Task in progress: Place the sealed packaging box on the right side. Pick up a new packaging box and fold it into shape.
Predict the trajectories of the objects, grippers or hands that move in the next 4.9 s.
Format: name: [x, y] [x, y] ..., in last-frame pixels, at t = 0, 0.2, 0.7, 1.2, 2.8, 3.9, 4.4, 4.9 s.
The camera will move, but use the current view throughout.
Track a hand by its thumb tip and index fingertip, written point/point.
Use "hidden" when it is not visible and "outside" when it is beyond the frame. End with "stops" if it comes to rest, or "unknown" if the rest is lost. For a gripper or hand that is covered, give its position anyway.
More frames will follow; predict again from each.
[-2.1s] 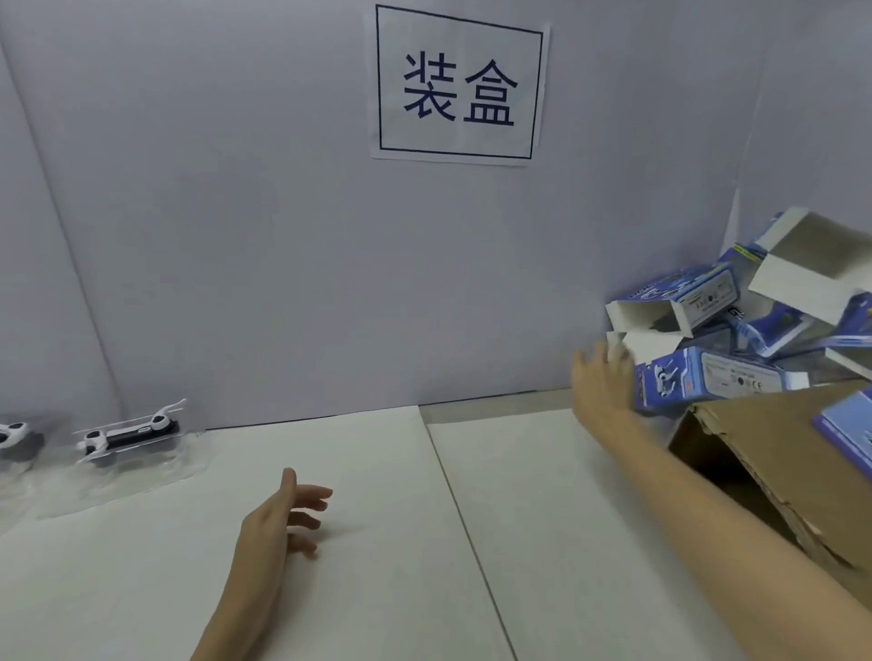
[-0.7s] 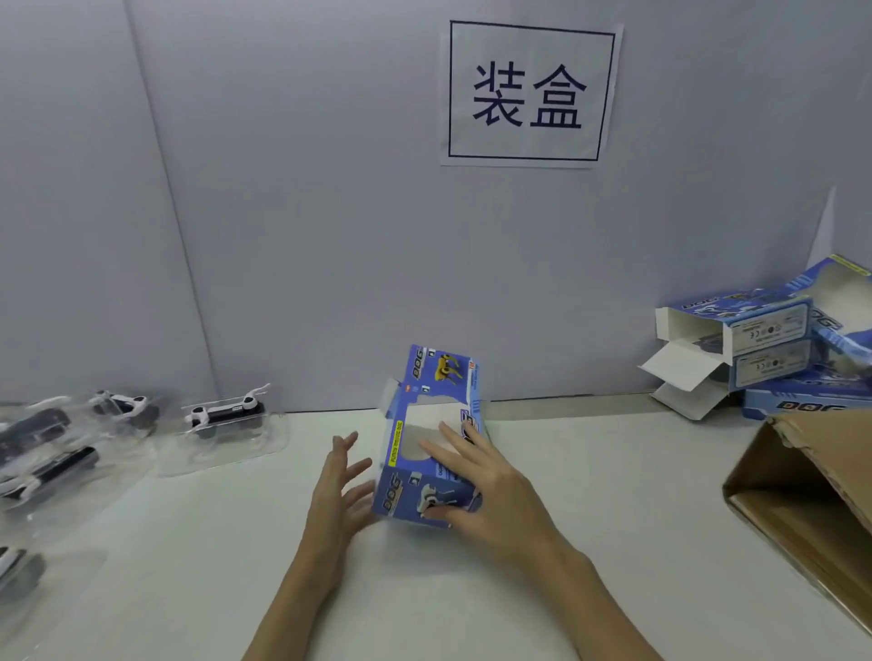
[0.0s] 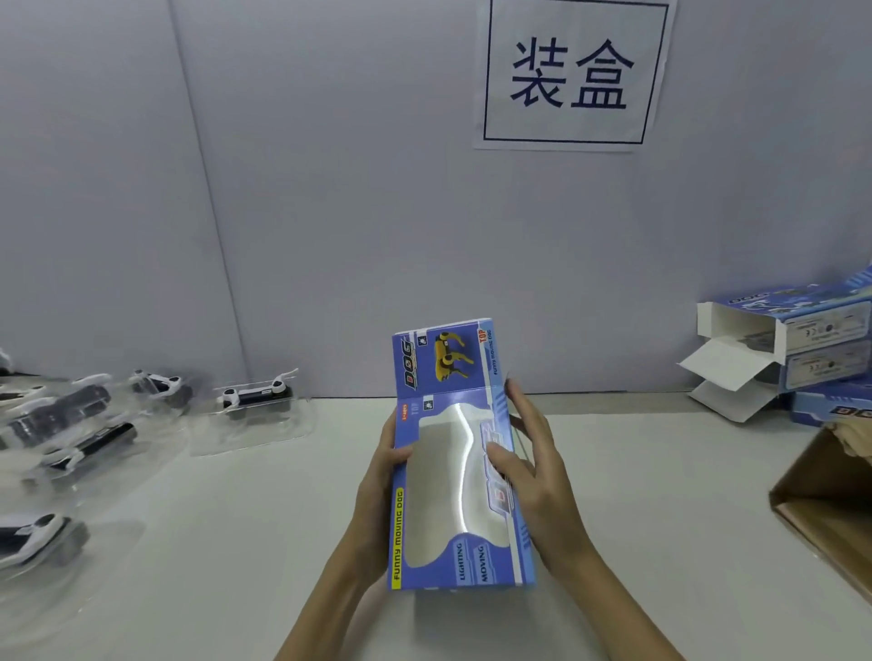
blue DOG toy box: [456, 461] [462, 472] [472, 484] [472, 483] [459, 418] hidden hidden [382, 452]
robot dog toy in clear tray: [35, 544] [35, 544] [35, 544] [35, 544] [35, 544] outside [171, 522] [382, 348]
left hand: [426, 454]/[436, 425] [427, 430]/[429, 418] [443, 430]/[434, 413] [427, 419]/[426, 411] [481, 458]/[439, 390] unknown
right hand: [487, 438]/[509, 388] [492, 450]/[497, 396] [512, 418]/[499, 408] [532, 405]/[501, 422] [501, 421]/[509, 404] [57, 532]/[46, 537] [217, 514]/[231, 453] [404, 362]/[432, 343]

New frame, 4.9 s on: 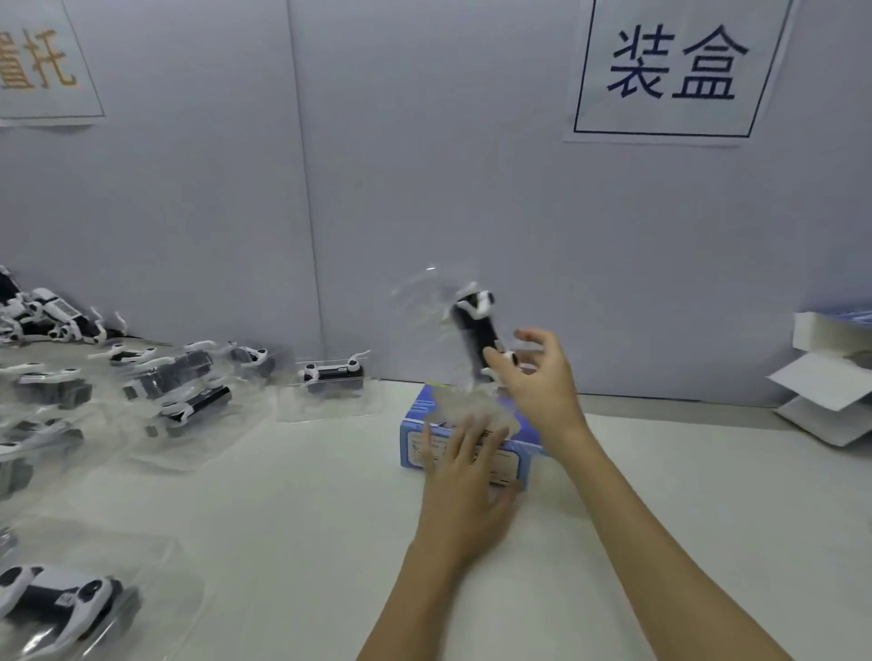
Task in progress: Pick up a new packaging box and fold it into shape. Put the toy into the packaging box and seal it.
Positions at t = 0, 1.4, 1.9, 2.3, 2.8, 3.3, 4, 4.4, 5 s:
blue DOG toy box: [466, 433] [468, 399] [468, 402] [467, 404] [462, 414] [482, 424] [482, 428] [514, 424] [539, 460]
robot dog toy in clear tray: [477, 334] [546, 441] [561, 435] [562, 437] [552, 455] [552, 486] [473, 413] [510, 429] [538, 400]
left hand: [520, 479]/[504, 435] [439, 414]/[448, 390] [449, 418]/[455, 399] [459, 425]/[464, 404] [464, 430]/[470, 411] [541, 475]/[509, 431] [476, 463]/[493, 431] [487, 432]/[495, 402] [514, 415]/[475, 362]
right hand: [488, 350]/[514, 334] [535, 461]/[551, 399] [556, 454]/[571, 393] [562, 459]/[567, 395] [582, 464]/[550, 428] [606, 456]/[607, 437] [554, 472]/[550, 442] [545, 443]/[548, 425] [582, 410]/[594, 383]

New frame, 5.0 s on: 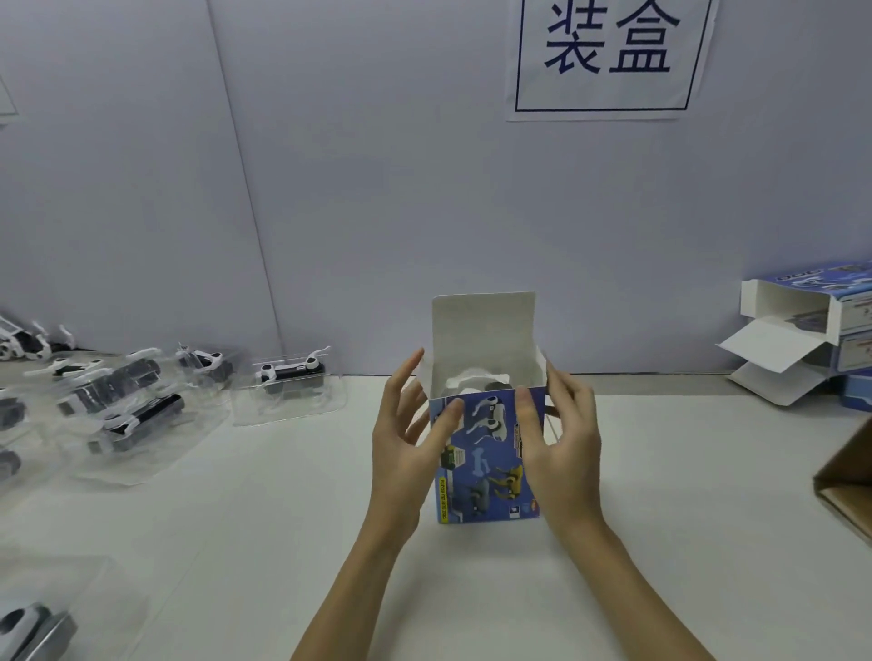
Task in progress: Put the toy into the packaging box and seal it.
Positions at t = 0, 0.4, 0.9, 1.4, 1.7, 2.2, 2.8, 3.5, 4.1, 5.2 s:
blue DOG toy box: [486, 443] [485, 447] [487, 450] [487, 451] [490, 451] [489, 446] [490, 446] [457, 404] [450, 421] [444, 423]
left hand: [458, 400]/[417, 350] [454, 404]/[450, 361] [455, 383]/[461, 397] [455, 389]/[464, 378] [458, 388]/[430, 330] [431, 394]/[445, 378] [444, 385]/[442, 373] [500, 455]/[433, 365] [513, 463]/[450, 368] [511, 454]/[452, 368]
right hand: [526, 390]/[540, 362] [537, 385]/[529, 357] [534, 380]/[527, 362] [540, 383]/[507, 396] [537, 378]/[564, 324] [559, 382]/[519, 371] [524, 383]/[516, 365] [515, 389]/[530, 393] [508, 395]/[510, 350] [506, 400]/[497, 356]

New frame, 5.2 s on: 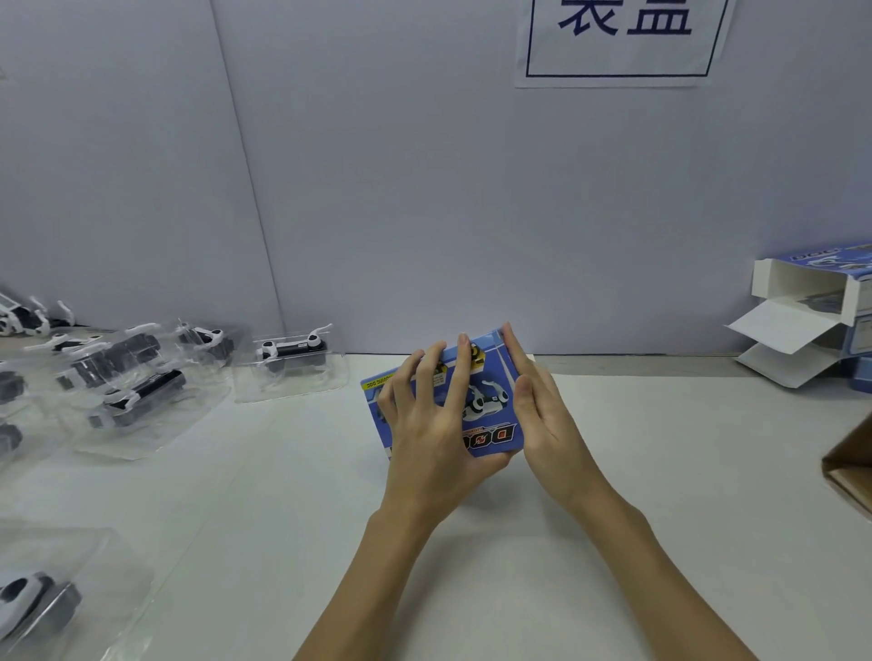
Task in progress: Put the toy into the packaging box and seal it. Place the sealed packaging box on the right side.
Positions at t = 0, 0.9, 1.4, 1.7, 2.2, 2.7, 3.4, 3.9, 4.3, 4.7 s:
blue DOG toy box: [450, 399] [436, 399] [437, 398] [446, 394] [449, 396] [496, 387] [465, 394] [537, 365] outside hidden
robot dog toy in clear tray: hidden hidden hidden hidden hidden [498, 388] [468, 385] [542, 360] outside hidden
left hand: [518, 432]/[459, 343] [508, 413]/[424, 335] [505, 406]/[422, 333] [511, 418]/[448, 336] [443, 382]/[375, 376] [456, 378]/[435, 352] [423, 381]/[428, 373] [377, 377]/[414, 380] [398, 384]/[437, 402] [426, 401]/[455, 426]
right hand: [514, 376]/[505, 332] [514, 381]/[500, 339] [487, 397]/[493, 340] [497, 387]/[501, 340] [473, 429]/[514, 346] [560, 360]/[561, 359] [533, 373]/[536, 366] [617, 343]/[591, 384] [849, 347]/[858, 369] [650, 387]/[648, 385]

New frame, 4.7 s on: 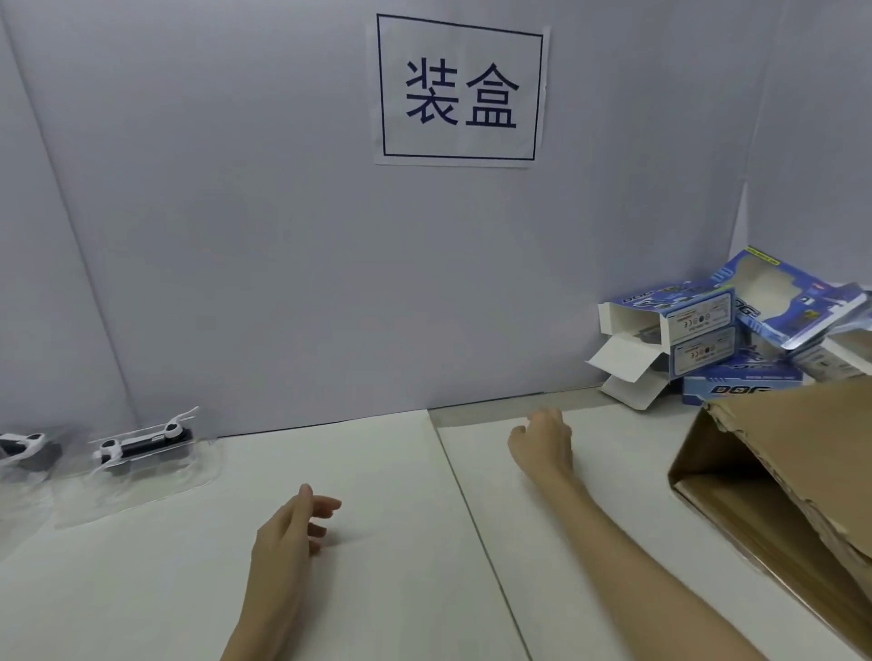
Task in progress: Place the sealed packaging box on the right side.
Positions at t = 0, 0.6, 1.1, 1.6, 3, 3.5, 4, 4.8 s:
blue DOG toy box: [666, 315] [649, 317] [453, 390] [359, 463] [374, 497] [355, 520] [361, 556] [348, 574]
left hand: [302, 488]/[339, 509] [318, 484]/[350, 513] [342, 515]/[338, 482] [359, 484]/[299, 422] [351, 459]/[309, 419] [350, 473]/[336, 437] [328, 454]/[339, 447] [324, 455]/[340, 466]
right hand: [528, 431]/[528, 428] [587, 405]/[591, 391] [455, 454]/[427, 410] [433, 424]/[423, 382] [417, 434]/[453, 397] [416, 434]/[441, 403] [404, 456]/[403, 438] [405, 443]/[401, 443]

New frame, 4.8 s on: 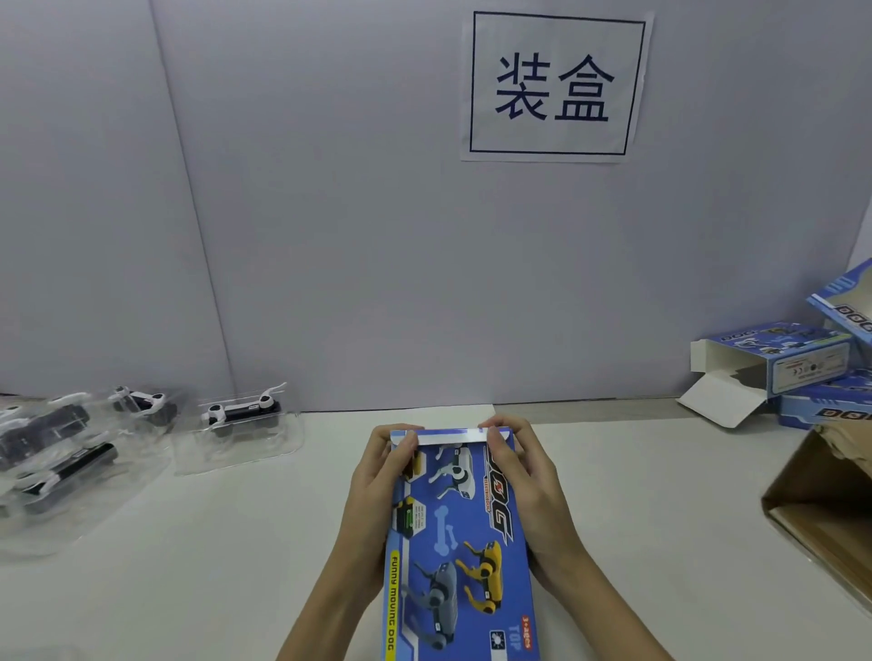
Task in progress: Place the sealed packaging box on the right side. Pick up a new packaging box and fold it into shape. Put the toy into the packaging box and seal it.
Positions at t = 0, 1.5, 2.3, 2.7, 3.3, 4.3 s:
blue DOG toy box: [456, 542] hidden hidden [361, 463] [307, 464] [347, 459]
robot dog toy in clear tray: hidden outside [272, 458] [488, 452] [478, 472] [468, 479]
right hand: [490, 432]/[483, 432] [24, 638]/[75, 584] [311, 432]/[284, 413] [511, 453]/[501, 427] [489, 490]/[476, 479] [487, 449]/[476, 430]

